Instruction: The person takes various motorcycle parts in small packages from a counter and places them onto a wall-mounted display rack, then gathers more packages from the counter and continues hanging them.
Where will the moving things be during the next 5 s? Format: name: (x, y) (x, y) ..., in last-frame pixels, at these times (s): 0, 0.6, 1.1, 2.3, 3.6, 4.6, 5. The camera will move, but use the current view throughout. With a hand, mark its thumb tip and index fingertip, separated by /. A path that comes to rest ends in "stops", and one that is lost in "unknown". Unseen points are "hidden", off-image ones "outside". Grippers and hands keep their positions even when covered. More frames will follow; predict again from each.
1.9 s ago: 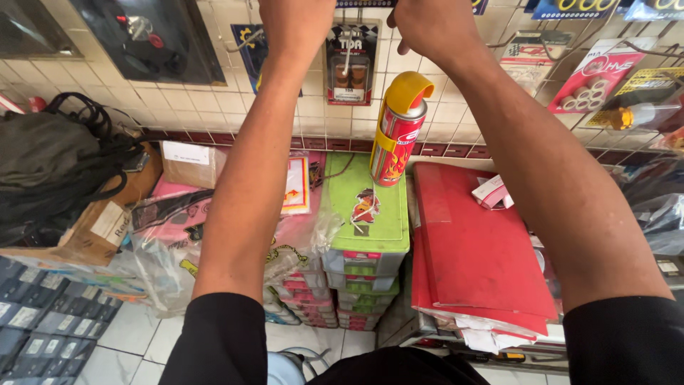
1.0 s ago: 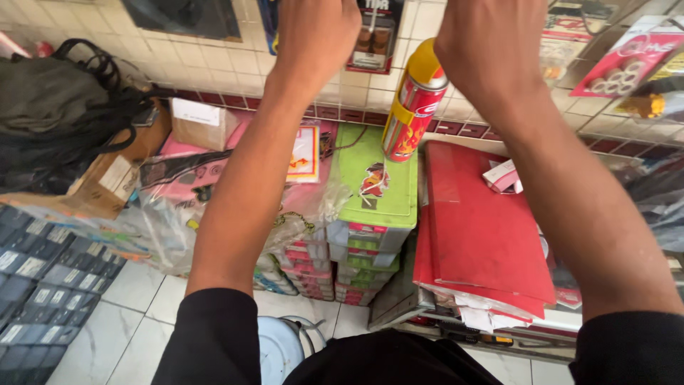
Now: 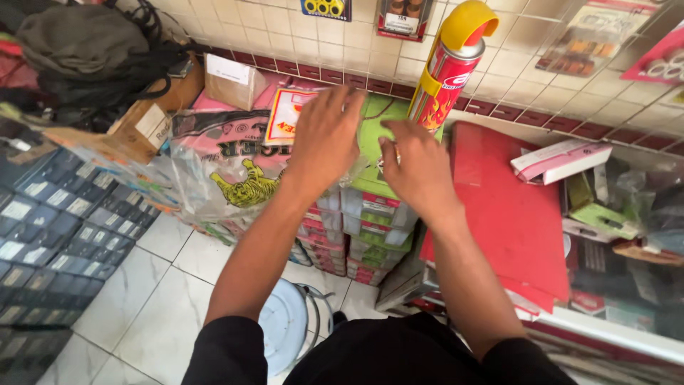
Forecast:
left hand: (353, 123)/(361, 91) (417, 200)/(424, 168) (412, 284)/(405, 264) outside outside outside outside
right hand: (384, 140)/(384, 122) (450, 217)/(445, 195) (455, 285)/(439, 265) outside outside outside outside

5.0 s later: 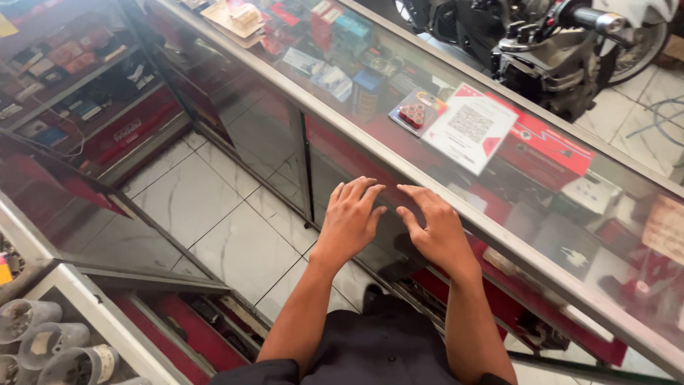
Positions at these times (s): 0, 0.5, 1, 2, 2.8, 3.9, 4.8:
blister pack of red roller weights: (417, 111) (417, 111) (417, 111) (417, 111) (401, 105) (404, 107) (405, 102)
left hand: (383, 209)/(381, 185) (369, 156)/(367, 135) (399, 117)/(400, 96) (402, 105)/(400, 83) (405, 106)/(398, 76) (397, 67)/(401, 61) (407, 63)/(411, 69)
right hand: (400, 211)/(402, 187) (388, 152)/(389, 133) (412, 117)/(413, 96) (397, 116)/(408, 93) (399, 116)/(406, 93) (396, 114)/(413, 90) (414, 89)/(425, 62)

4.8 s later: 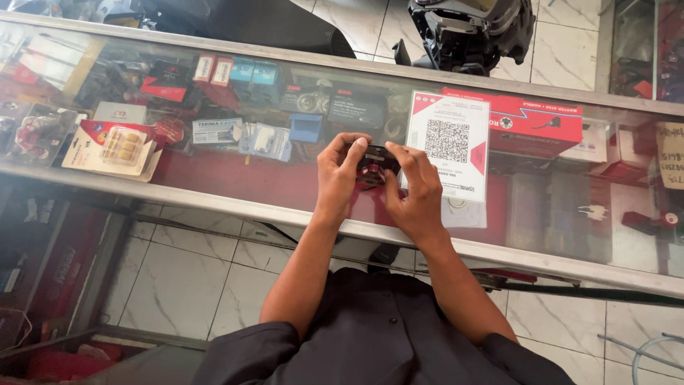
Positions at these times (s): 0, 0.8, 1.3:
blister pack of red roller weights: (374, 167) (399, 153) (405, 174)
left hand: (362, 140)/(369, 142) (357, 163)/(373, 163) (374, 197)/(381, 187)
right hand: (388, 173)/(390, 144) (415, 166)/(436, 126) (415, 183)/(430, 141)

